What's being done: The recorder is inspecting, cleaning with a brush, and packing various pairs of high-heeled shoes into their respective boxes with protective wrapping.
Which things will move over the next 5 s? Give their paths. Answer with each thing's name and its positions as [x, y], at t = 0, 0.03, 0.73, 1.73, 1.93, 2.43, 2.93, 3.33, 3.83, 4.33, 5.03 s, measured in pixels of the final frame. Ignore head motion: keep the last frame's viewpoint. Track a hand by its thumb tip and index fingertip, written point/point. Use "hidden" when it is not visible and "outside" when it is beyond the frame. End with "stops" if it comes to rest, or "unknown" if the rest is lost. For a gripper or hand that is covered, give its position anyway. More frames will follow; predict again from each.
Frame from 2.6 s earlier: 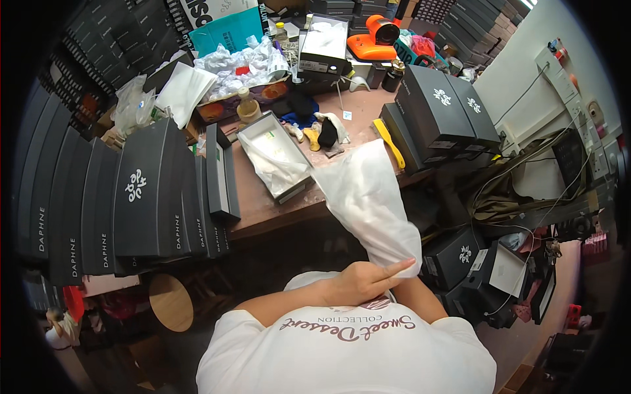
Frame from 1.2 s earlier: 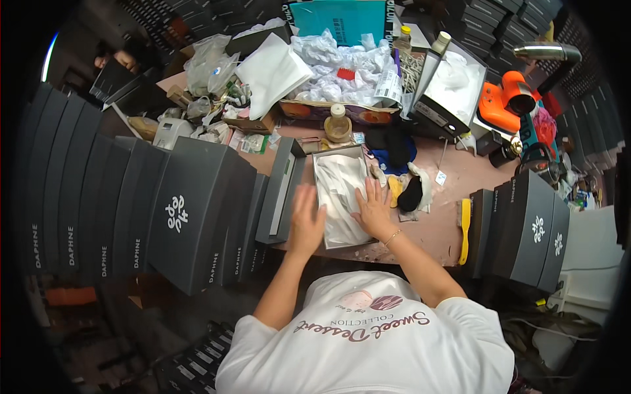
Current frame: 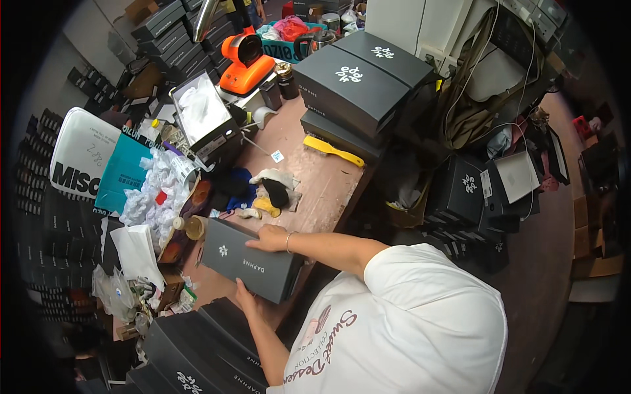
grey shoebox base: [256, 268] [255, 268] [260, 241] [350, 99] [347, 98] [337, 107] [332, 122] [328, 143] [327, 143] [331, 150] [357, 105]
grey DAPHNE shoebox lid: [247, 260] [246, 261] [252, 238] [338, 84] [335, 84] [324, 91] [321, 117] [301, 146] [303, 152] [317, 155] [356, 91]
stack of grey shoeboxes: [385, 56] [385, 56] [385, 56] [385, 56] [385, 56] [385, 56] [356, 81] [359, 96] [367, 88] [348, 92] [354, 80]
left hand: [235, 279]/[246, 278] [234, 281]/[245, 278] [250, 275]/[258, 261] [340, 127]/[346, 125] [335, 128]/[344, 128] [328, 135]/[337, 136] [320, 163]/[328, 166] [307, 186]/[317, 189] [308, 189]/[318, 192] [307, 196]/[318, 200] [329, 157]/[342, 161]
right hand: [248, 246]/[265, 240] [246, 247]/[262, 240] [286, 247]/[274, 212] [394, 128]/[388, 131] [382, 131]/[380, 132] [379, 137]/[378, 139] [402, 113]/[395, 113] [408, 128]/[404, 124] [397, 82]/[385, 86] [376, 79]/[366, 85] [399, 109]/[393, 109]

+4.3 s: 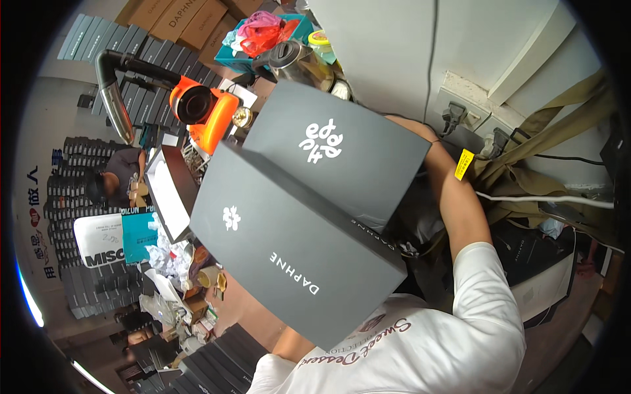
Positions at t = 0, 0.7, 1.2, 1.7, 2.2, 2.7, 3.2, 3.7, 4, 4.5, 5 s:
grey shoebox base: [304, 238] [310, 224] [276, 247] stops
grey DAPHNE shoebox lid: [284, 251] [293, 230] [266, 235] stops
stack of grey shoeboxes: [330, 148] [353, 104] hidden hidden hidden hidden hidden hidden hidden hidden hidden
grey shoebox base: hidden hidden [227, 393] [229, 384] [264, 316] [251, 316] stops
grey shoebox lid with white logo: hidden hidden outside [214, 384] [255, 318] [243, 331] [252, 323] stops
black high-heeled shoe: hidden hidden hidden hidden hidden [253, 310] [248, 299] [260, 347] [250, 340] stops
crumpled white paper wad: hidden hidden hidden hidden hidden hidden [231, 294] [274, 365] [263, 364] [253, 287] hidden
white toe insert: hidden hidden hidden hidden hidden hidden hidden [245, 297] [245, 297] [245, 297] [232, 348]
left hand: [287, 271]/[303, 269] [307, 237]/[325, 236] [268, 389]/[256, 388] outside [261, 333]/[268, 326] [254, 332]/[251, 328] [227, 336]/[219, 328] [249, 346]/[265, 334] [237, 346]/[251, 333] [236, 348]/[249, 342] [240, 351]/[248, 337]
right hand: [374, 122]/[363, 125] [417, 152]/[412, 145] [279, 357]/[270, 345] [214, 372]/[206, 347] [263, 302]/[274, 300] [270, 318]/[261, 311] [247, 294]/[244, 288] [256, 353]/[248, 352] [264, 367]/[262, 357] [252, 290]/[247, 283] [237, 338]/[232, 337]

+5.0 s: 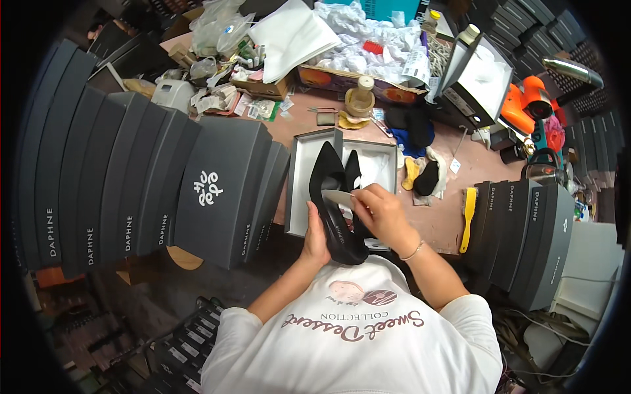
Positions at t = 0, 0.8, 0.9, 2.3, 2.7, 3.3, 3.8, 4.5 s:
black high-heeled shoe: [335, 205] [333, 215] [306, 210] [327, 218] [332, 217] [349, 217] [384, 224] [378, 213]
yellow shoe brush: [467, 218] [467, 218] [467, 218] [467, 218] [467, 218] [467, 218] [467, 218] [451, 185]
crumpled white paper wad: hidden hidden hidden hidden [377, 194] [347, 202] hidden hidden
white toe insert: [338, 198] [332, 193] [304, 188] [325, 196] [333, 193] [350, 193] [398, 201] hidden
left hand: [305, 201]/[342, 203] [310, 206]/[332, 216] [288, 204]/[309, 216] [322, 215]/[326, 221] [322, 210]/[334, 219] [339, 213]/[345, 210] [382, 223]/[383, 224] [385, 233]/[370, 194]
right hand: [358, 198]/[358, 191] [342, 192]/[344, 188] [369, 191]/[370, 187] [347, 196]/[349, 155] [375, 201]/[373, 193] [352, 213]/[353, 206] [390, 200]/[414, 168] [445, 213]/[456, 195]

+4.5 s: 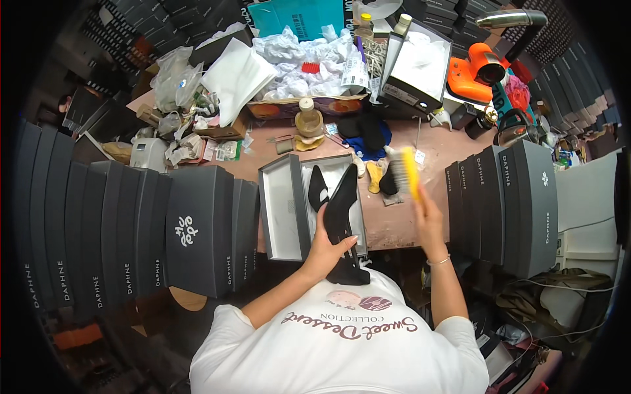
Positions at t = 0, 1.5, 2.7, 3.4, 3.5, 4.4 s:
black high-heeled shoe: [343, 223] [299, 229] [326, 231] [311, 204] [310, 206] [299, 203]
yellow shoe brush: [410, 177] [367, 174] [328, 178] [348, 202] [422, 138] [335, 250]
left hand: [354, 240]/[332, 207] [300, 230]/[310, 239] [318, 265]/[338, 224] [328, 219]/[330, 208] [315, 193]/[319, 191] [281, 168]/[294, 170]
right hand: [413, 206]/[419, 185] [383, 198]/[380, 181] [334, 214]/[314, 206] [394, 215]/[377, 204] [437, 164]/[438, 144] [357, 270]/[353, 255]

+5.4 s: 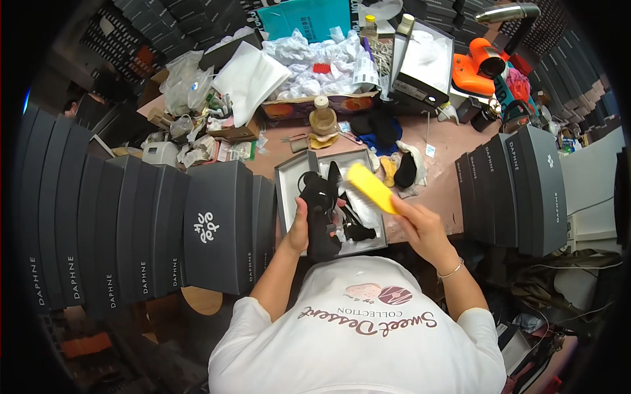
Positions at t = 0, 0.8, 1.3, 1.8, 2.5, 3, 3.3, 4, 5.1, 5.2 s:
black high-heeled shoe: [319, 215] [295, 202] stops
black high-heeled shoe: [345, 207] [345, 207] [317, 188] [347, 217] [337, 205] [304, 175] [310, 173] [287, 177] [312, 195] [316, 194]
yellow shoe brush: [375, 191] [342, 208] [353, 185] [401, 140] [392, 134] [391, 208] [391, 164] [345, 221] [453, 205] [453, 205]
left hand: [294, 199]/[335, 198] [325, 207]/[324, 200] [314, 181]/[333, 188] [341, 221]/[345, 236] [336, 209]/[326, 195] [288, 168]/[313, 170] [307, 161]/[325, 166] [297, 163]/[305, 161] [323, 202]/[334, 202] [328, 200]/[335, 199]
right hand: [393, 221]/[389, 202] [354, 233]/[356, 219] [362, 219]/[361, 196] [412, 185]/[404, 167] [404, 163]/[394, 146] [415, 228]/[410, 211] [405, 199]/[408, 174] [381, 237]/[374, 219] [370, 263]/[363, 250] [363, 246]/[357, 224]

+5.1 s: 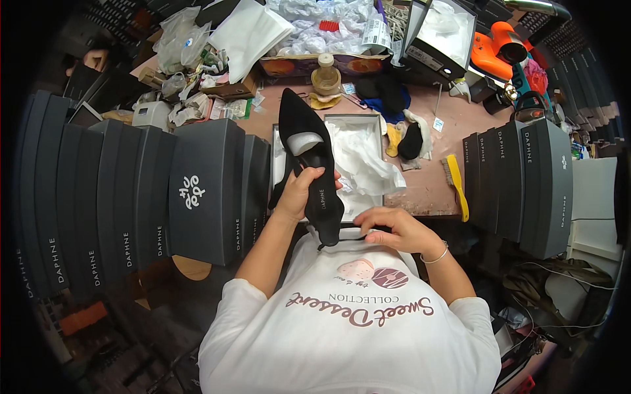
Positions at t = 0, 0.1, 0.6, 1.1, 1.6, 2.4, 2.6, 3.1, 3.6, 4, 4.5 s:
black high-heeled shoe: [312, 165] [315, 164] [321, 147] [314, 206] [297, 187] [298, 176] [305, 170] [317, 167] [346, 182] [318, 164] [326, 191]
black cleaning cloth: [410, 142] [410, 142] [410, 142] [410, 142] [410, 142] [420, 152] [423, 138] [393, 142] [365, 167] [341, 188] hidden
left hand: [321, 168]/[333, 169] [326, 166]/[335, 165] [314, 185]/[353, 197] [334, 181]/[351, 187] [330, 189]/[350, 192] [319, 176]/[332, 178] [328, 174]/[342, 177] [335, 170]/[354, 175] [327, 173]/[336, 170] [319, 161]/[322, 151] [318, 161]/[327, 159]
right hand: [367, 240]/[361, 224] [361, 220]/[356, 195] [359, 180]/[351, 149] [353, 202]/[342, 168] [423, 175]/[421, 169] [427, 143]/[428, 135] [429, 135]/[429, 125] [400, 140]/[393, 122] [342, 209]/[342, 208] [360, 203]/[350, 190] [356, 217]/[350, 212]

